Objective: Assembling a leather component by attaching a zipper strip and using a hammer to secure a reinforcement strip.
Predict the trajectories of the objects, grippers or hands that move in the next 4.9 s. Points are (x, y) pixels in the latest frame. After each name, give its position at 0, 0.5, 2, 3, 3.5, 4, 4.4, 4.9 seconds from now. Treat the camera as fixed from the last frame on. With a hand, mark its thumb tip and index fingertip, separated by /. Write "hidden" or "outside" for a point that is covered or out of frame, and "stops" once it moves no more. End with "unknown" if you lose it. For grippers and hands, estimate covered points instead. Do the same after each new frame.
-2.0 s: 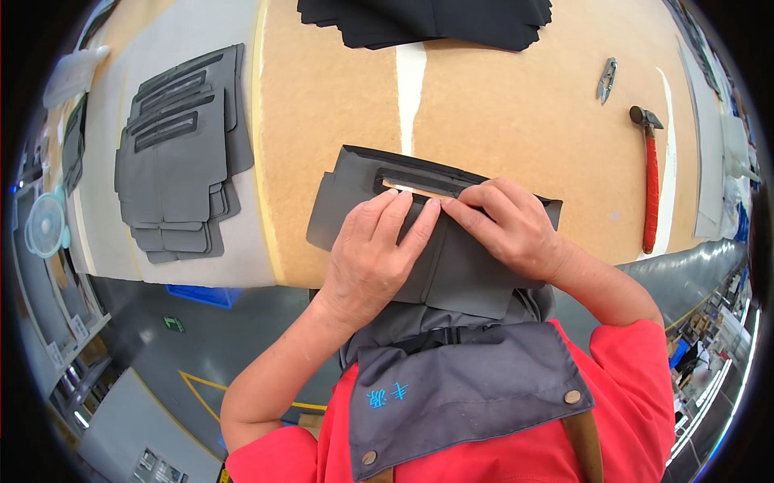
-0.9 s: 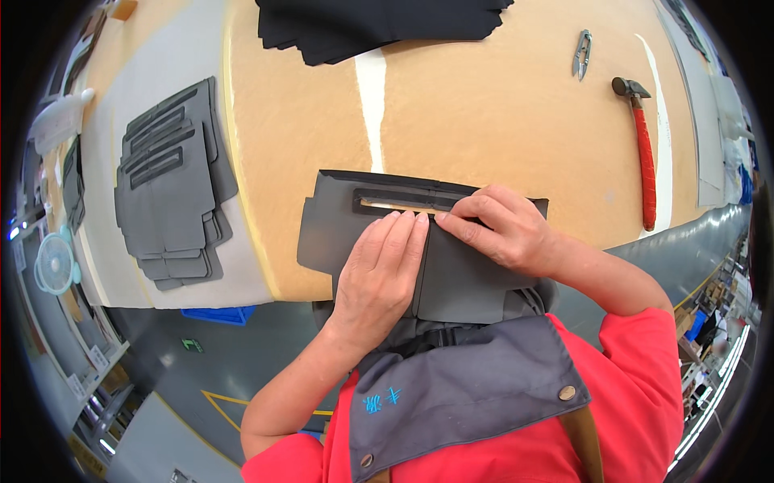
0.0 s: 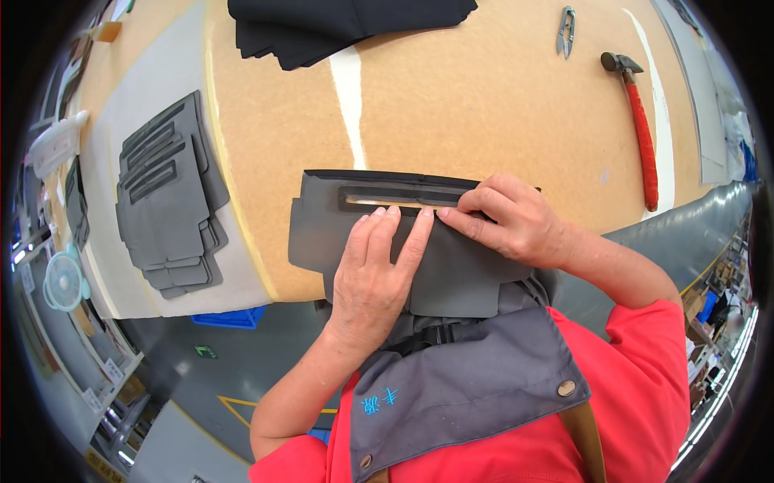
grey and black leather panel with slot: (418, 242) (414, 242) (412, 242) (410, 240) (399, 223) (399, 185) (413, 140) (404, 139)
left hand: (397, 250)/(424, 210) (398, 254)/(430, 215) (447, 267)/(462, 225) (447, 264)/(471, 226) (413, 264)/(448, 236) (403, 155)/(417, 131) (320, 179)/(319, 159) (333, 202)/(325, 195)
right hand: (477, 225)/(449, 211) (487, 226)/(464, 212) (507, 226)/(489, 215) (520, 242)/(493, 225) (496, 220)/(480, 207) (467, 217)/(467, 201) (412, 196)/(410, 184) (381, 196)/(384, 191)

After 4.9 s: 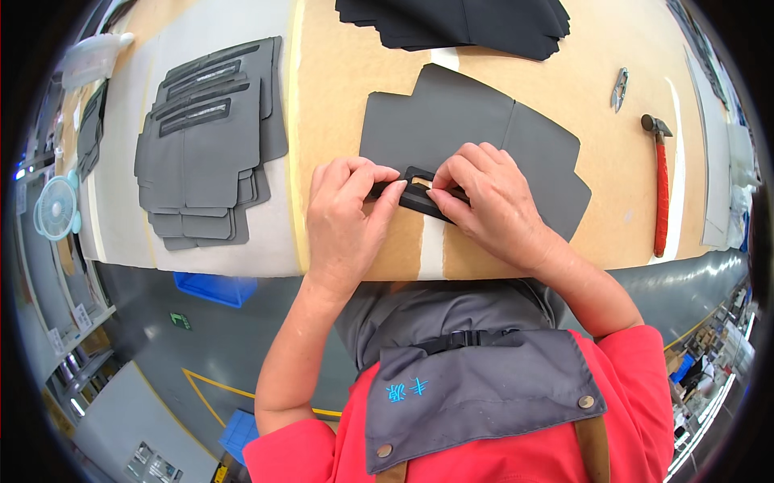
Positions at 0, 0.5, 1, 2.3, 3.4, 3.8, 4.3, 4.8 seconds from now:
grey and black leather panel with slot: (478, 145) (477, 149) (476, 149) (469, 153) (468, 157) (466, 162) stops
left hand: (393, 187)/(389, 177) (397, 187)/(391, 182) (394, 186)/(385, 182) (385, 218)/(409, 194) (401, 239)/(429, 207) (409, 246)/(428, 211) (402, 247)/(447, 222) (427, 261)/(456, 233)
right hand: (442, 192)/(448, 187) (443, 198)/(433, 188) (457, 211)/(423, 191) (464, 220)/(444, 200) (478, 232)/(460, 213) (479, 229)/(478, 218) (488, 241)/(472, 222) (486, 232)/(480, 220)

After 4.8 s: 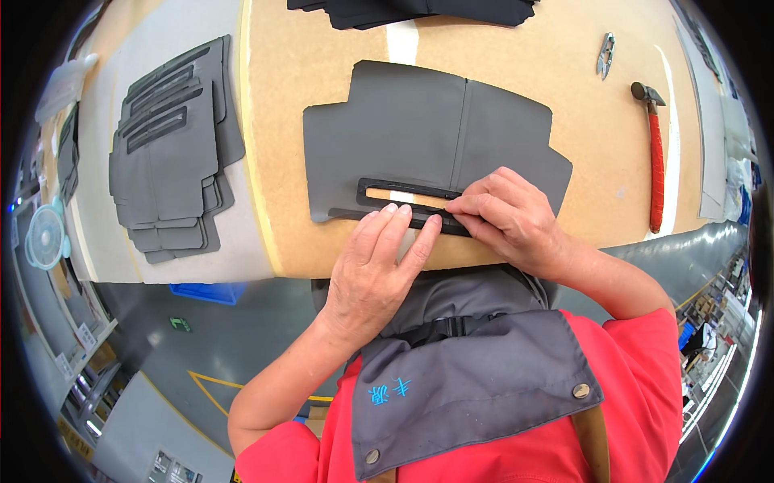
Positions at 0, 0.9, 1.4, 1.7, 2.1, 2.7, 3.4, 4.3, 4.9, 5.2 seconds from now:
grey and black leather panel with slot: (435, 147) (438, 155) (439, 155) (438, 155) (440, 156) stops
left hand: (403, 249)/(431, 218) (394, 249)/(428, 217) (393, 249)/(426, 219) (383, 246)/(428, 218) (389, 251)/(434, 218) (388, 252)/(436, 215) (425, 254)/(448, 214) (457, 266)/(475, 227) (455, 265)/(484, 231) (458, 268)/(484, 231)
right hand: (465, 215)/(456, 203) (473, 235)/(455, 212) (471, 234)/(455, 215) (469, 233)/(454, 215) (479, 236)/(466, 219) (483, 230)/(466, 216) (496, 235)/(480, 219) (515, 241)/(501, 227) (522, 241)/(506, 227) (521, 245)/(507, 232)

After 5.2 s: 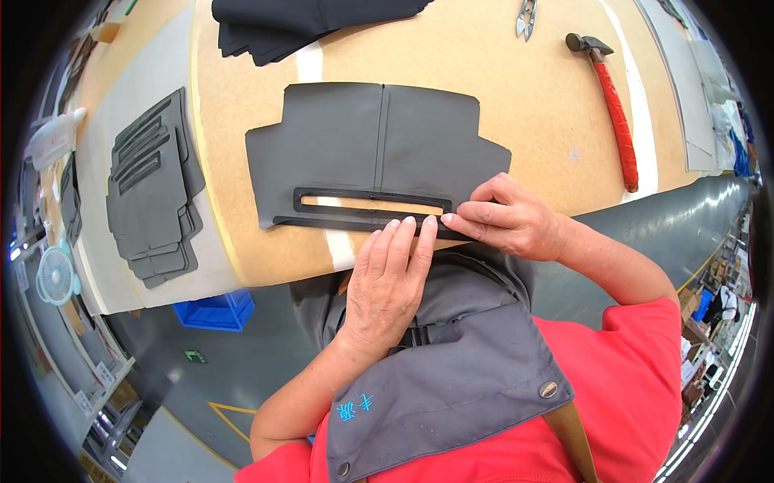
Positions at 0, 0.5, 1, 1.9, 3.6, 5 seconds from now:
grey and black leather panel with slot: (377, 157) (376, 155) (387, 143) (389, 132) (383, 137) outside
red-handled hammer: (616, 107) (616, 107) (600, 109) (469, 191) (592, 112) (592, 112)
left hand: (412, 263)/(427, 221) (413, 256)/(441, 213) (371, 242)/(372, 212) (370, 233)/(361, 206) (355, 253)/(319, 208) outside
right hand: (476, 230)/(452, 217) (525, 175)/(515, 158) (582, 147)/(591, 131) (480, 201)/(448, 161) (518, 170)/(525, 134) (213, 94)/(210, 84)

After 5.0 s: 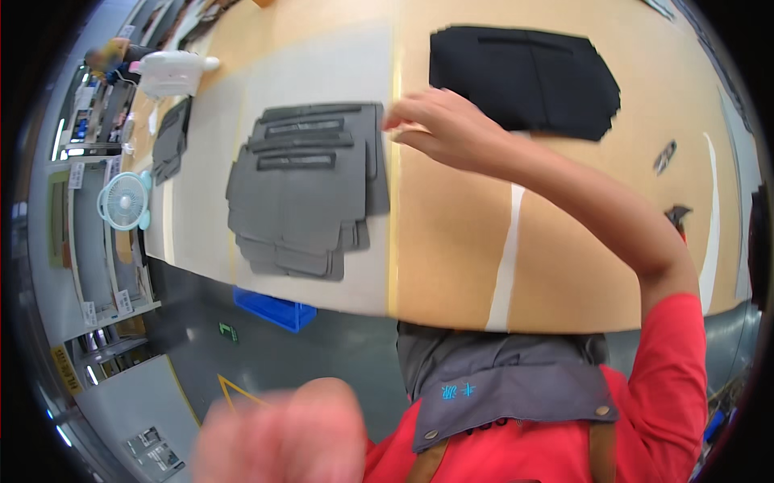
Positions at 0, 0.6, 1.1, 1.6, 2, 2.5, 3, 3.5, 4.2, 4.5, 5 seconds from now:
grey leather panel with black strip: (296, 197) (276, 220) (521, 229) (539, 258) (538, 267) (537, 268) (534, 263) (514, 270) (507, 270) (504, 272) (501, 274)
left hand: outside outside outside (492, 243)/(489, 203) (493, 248)/(489, 207) (494, 254)/(489, 210) (497, 236)/(489, 190) (477, 237)/(469, 199) (505, 240)/(495, 200) (517, 247)/(504, 206) (523, 254)/(519, 213)
right hand: (408, 129)/(403, 117) (300, 178)/(284, 173) (609, 228)/(602, 205) (517, 186)/(520, 177) (516, 200)/(512, 191) (512, 219)/(494, 195) (524, 206)/(508, 194) (505, 222)/(483, 201) (529, 222)/(508, 204) (537, 225)/(524, 205) (540, 239)/(534, 223)

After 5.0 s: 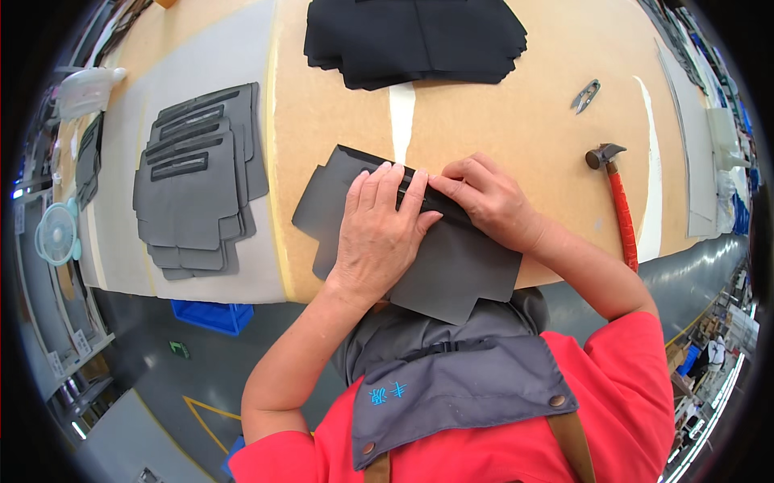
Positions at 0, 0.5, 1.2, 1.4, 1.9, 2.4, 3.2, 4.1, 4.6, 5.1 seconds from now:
grey leather panel with black strip: (411, 237) (408, 237) (408, 239) (409, 243) (409, 246) (403, 244) (443, 198) (437, 193) (435, 191) (442, 202)
metal thread snips: (585, 95) (585, 95) (585, 95) (585, 95) (585, 95) (585, 95) (445, 139) (449, 197) (442, 206) (473, 145)
left hand: (431, 211)/(418, 168) (431, 218)/(424, 173) (444, 226)/(439, 185) (452, 231)/(450, 191) (471, 244)/(469, 199) (447, 230)/(455, 193) (405, 204)/(396, 189) (391, 196)/(396, 199) (397, 199)/(402, 201) (401, 202)/(405, 208)
right hand: (449, 194)/(438, 177) (458, 204)/(436, 184) (476, 213)/(456, 197) (481, 214)/(462, 199) (499, 223)/(484, 200) (523, 184)/(515, 176) (439, 154)/(427, 162) (458, 214)/(446, 181) (456, 220)/(448, 195) (444, 167)/(448, 170)

